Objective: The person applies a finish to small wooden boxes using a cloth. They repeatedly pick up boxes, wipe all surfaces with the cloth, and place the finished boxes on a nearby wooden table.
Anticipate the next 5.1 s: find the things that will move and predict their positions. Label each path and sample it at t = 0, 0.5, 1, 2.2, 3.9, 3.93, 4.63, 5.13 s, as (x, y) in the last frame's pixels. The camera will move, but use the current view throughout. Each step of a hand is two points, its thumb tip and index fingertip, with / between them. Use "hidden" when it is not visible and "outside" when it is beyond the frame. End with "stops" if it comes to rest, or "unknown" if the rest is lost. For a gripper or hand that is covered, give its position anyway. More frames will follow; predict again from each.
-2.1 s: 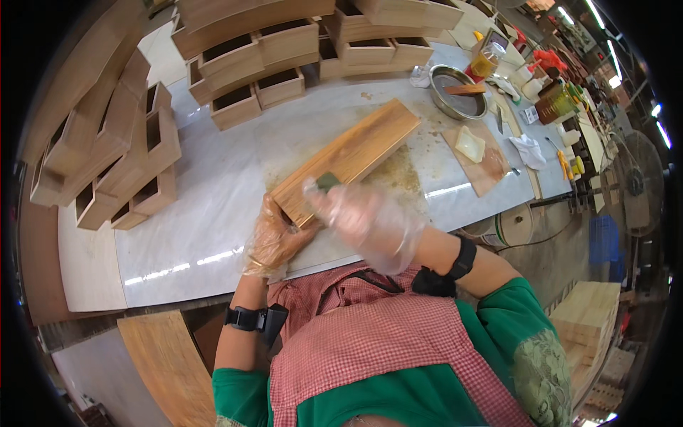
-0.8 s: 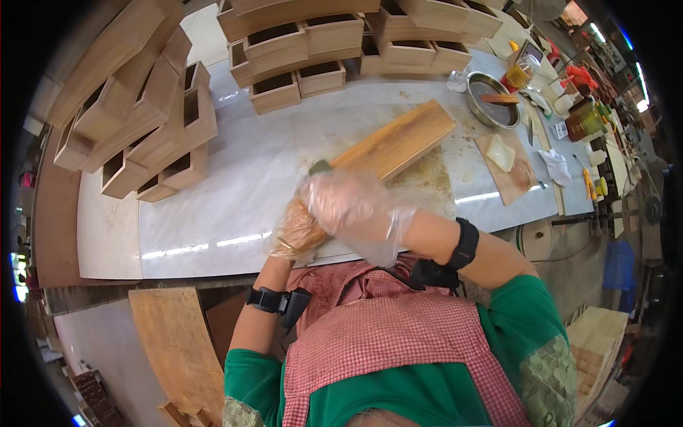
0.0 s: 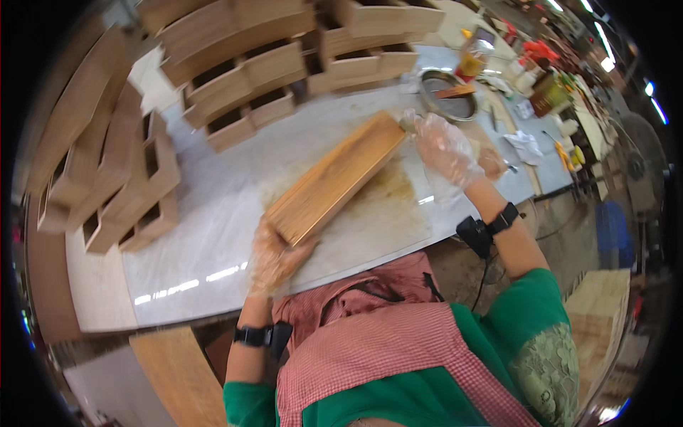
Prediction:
long wooden drawer box: (336, 177) (333, 185) (298, 168) (344, 111) (349, 132) (347, 135) (351, 109) (361, 122)
small green wiping cloth: (408, 124) (442, 104) (446, 95) (333, 95) (290, 76) (292, 83) (433, 149) (441, 101)
left hand: (319, 237)/(285, 207) (301, 249)/(275, 221) (257, 228)/(219, 187) (363, 147)/(324, 107) (374, 159)/(336, 115) (373, 160)/(336, 116) (359, 147)/(326, 99) (344, 170)/(322, 116)
right hand: (411, 134)/(412, 124) (444, 109)/(441, 102) (447, 100)/(447, 100) (367, 105)/(343, 86) (336, 90)/(310, 72) (332, 94)/(305, 74) (451, 172)/(431, 147) (450, 133)/(441, 118)

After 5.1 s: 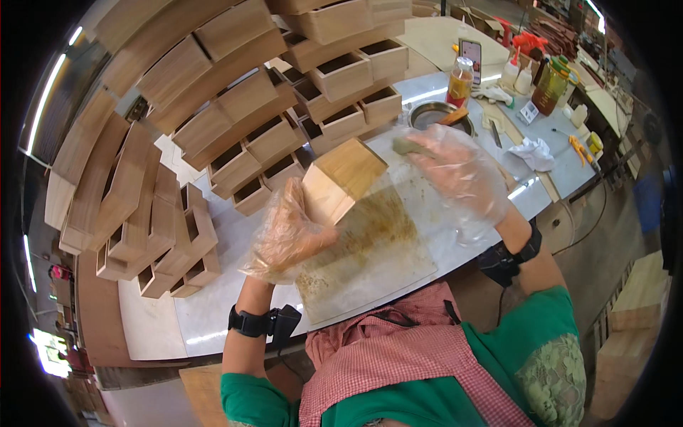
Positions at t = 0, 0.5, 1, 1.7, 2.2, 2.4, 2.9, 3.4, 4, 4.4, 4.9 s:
long wooden drawer box: (341, 184) (328, 187) (327, 195) (339, 188) (329, 206) (325, 180) (334, 184) (351, 225) stops
small green wiping cloth: (406, 146) (369, 169) (321, 159) (335, 129) (284, 189) (304, 204) (399, 137) (376, 176) (345, 200) (388, 156) (384, 160)
left hand: (333, 227)/(309, 184) (333, 230)/(304, 185) (338, 225)/(304, 177) (347, 221)/(317, 173) (343, 222)/(316, 175) (341, 223)/(318, 178) (341, 222)/(312, 174) (373, 219)/(357, 180) (330, 273)/(304, 249) (335, 267)/(312, 243) (336, 266)/(313, 244)
right hand: (421, 174)/(408, 164) (384, 186)/(374, 169) (345, 166)/(314, 151) (363, 137)/(340, 128) (317, 195)/(277, 187) (339, 210)/(296, 204) (415, 153)/(402, 136) (398, 183)/(383, 175) (355, 214)/(351, 205) (395, 165)/(392, 158) (386, 177)/(386, 174)

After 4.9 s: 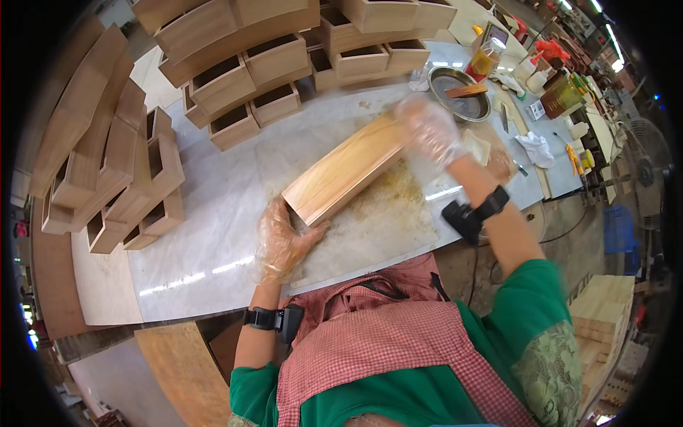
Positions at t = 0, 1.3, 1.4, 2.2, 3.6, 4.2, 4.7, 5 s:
long wooden drawer box: (349, 171) (343, 171) (341, 169) (348, 170) (357, 159) (353, 164) (349, 167) (308, 161)
small green wiping cloth: (395, 112) (392, 122) (383, 124) (357, 129) (308, 167) (346, 172) (466, 101) (448, 103)
left hand: (326, 222)/(300, 193) (321, 225)/(297, 197) (322, 225)/(298, 197) (326, 224)/(298, 197) (321, 226)/(298, 198) (321, 226)/(296, 196) (317, 232)/(286, 197) (269, 228)/(215, 181)
right hand: (393, 130)/(393, 127) (408, 133)/(402, 126) (403, 135)/(397, 127) (358, 153)/(353, 148) (320, 201)/(309, 189) (364, 175)/(355, 161) (463, 109)/(464, 103) (459, 108)/(457, 108)

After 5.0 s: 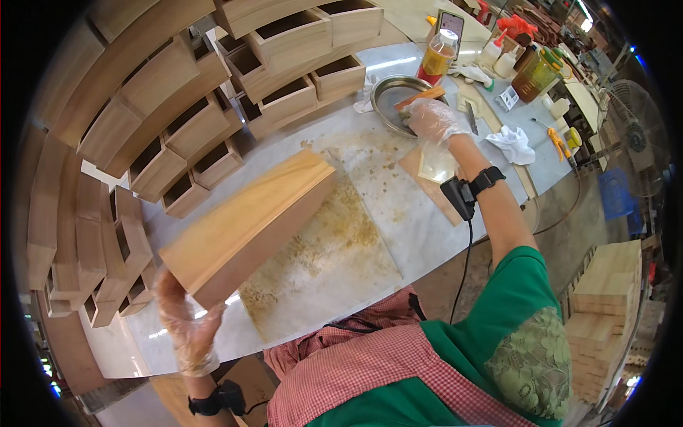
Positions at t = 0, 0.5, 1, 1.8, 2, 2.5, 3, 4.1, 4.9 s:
long wooden drawer box: (251, 226) (226, 203) (250, 173) (256, 164) (265, 172) (260, 181) (272, 154) (262, 167) (264, 170)
small green wiping cloth: (406, 115) (432, 100) (211, 184) (216, 170) (206, 125) (181, 160) (237, 75) (267, 86) (335, 55)
left hand: (225, 301)/(171, 264) (216, 247)/(147, 182) (280, 196)/(233, 153) (289, 198)/(245, 151) (294, 194)/(249, 145) (287, 193)/(245, 148) (293, 193)/(245, 139) (271, 194)/(233, 144) (274, 194)/(231, 141)
right hand: (418, 119)/(417, 119) (432, 112)/(428, 102) (255, 185)/(200, 164) (240, 182)/(208, 166) (246, 140)/(219, 125) (210, 169)/(197, 152) (262, 98)/(248, 81) (277, 99)/(287, 91) (381, 89)/(336, 75)

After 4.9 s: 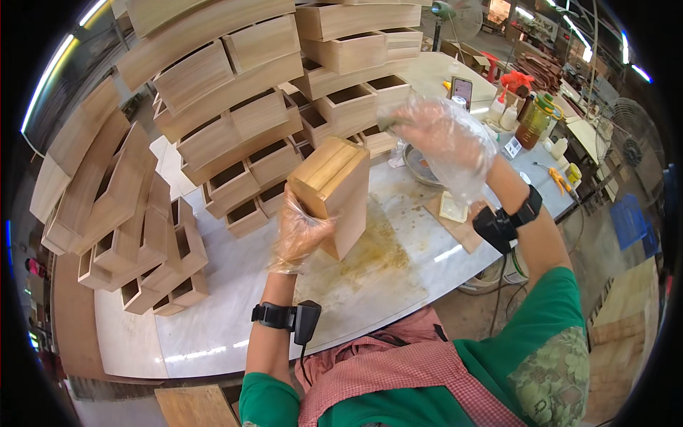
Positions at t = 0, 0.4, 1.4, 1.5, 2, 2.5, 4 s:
long wooden drawer box: (334, 194) (324, 188) (334, 190) (333, 192) (325, 201) (329, 198) (340, 259)
small green wiping cloth: (388, 121) (299, 203) (362, 152) (372, 137) (362, 146) (350, 157) (379, 199)
left hand: (341, 212)/(311, 171) (325, 219)/(299, 176) (340, 212)/(312, 173) (340, 212)/(310, 174) (327, 214)/(295, 179) (294, 189)/(293, 164) (333, 313)/(296, 276)
right hand: (416, 144)/(389, 133) (325, 202)/(324, 193) (381, 173)/(366, 163) (390, 156)/(375, 145) (334, 153)/(335, 148) (356, 170)/(349, 160) (366, 236)/(365, 230)

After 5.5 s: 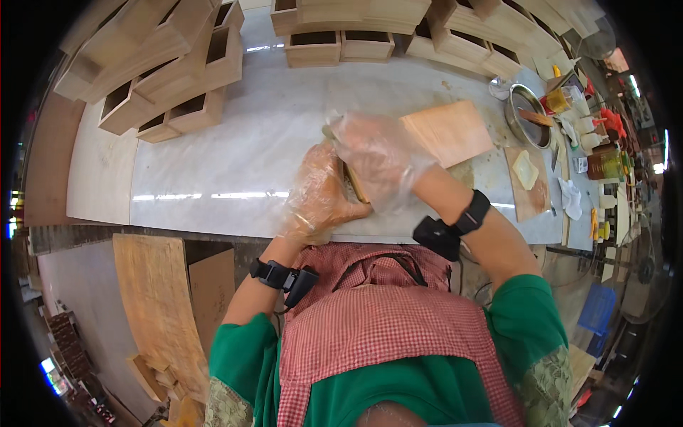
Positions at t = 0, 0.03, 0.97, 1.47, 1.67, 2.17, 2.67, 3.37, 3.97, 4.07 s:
small green wiping cloth: (331, 130) (335, 132) (423, 136) (476, 137) (406, 162) (480, 116) (461, 92) (354, 138) (401, 155) (467, 131)
right hand: (352, 160)/(337, 135) (350, 157)/(333, 131) (422, 159)/(419, 147) (462, 151)/(462, 147) (417, 173)/(414, 170) (481, 131)/(482, 123) (451, 112)/(453, 104) (365, 179)/(347, 152) (395, 174)/(392, 168) (438, 152)/(438, 146)

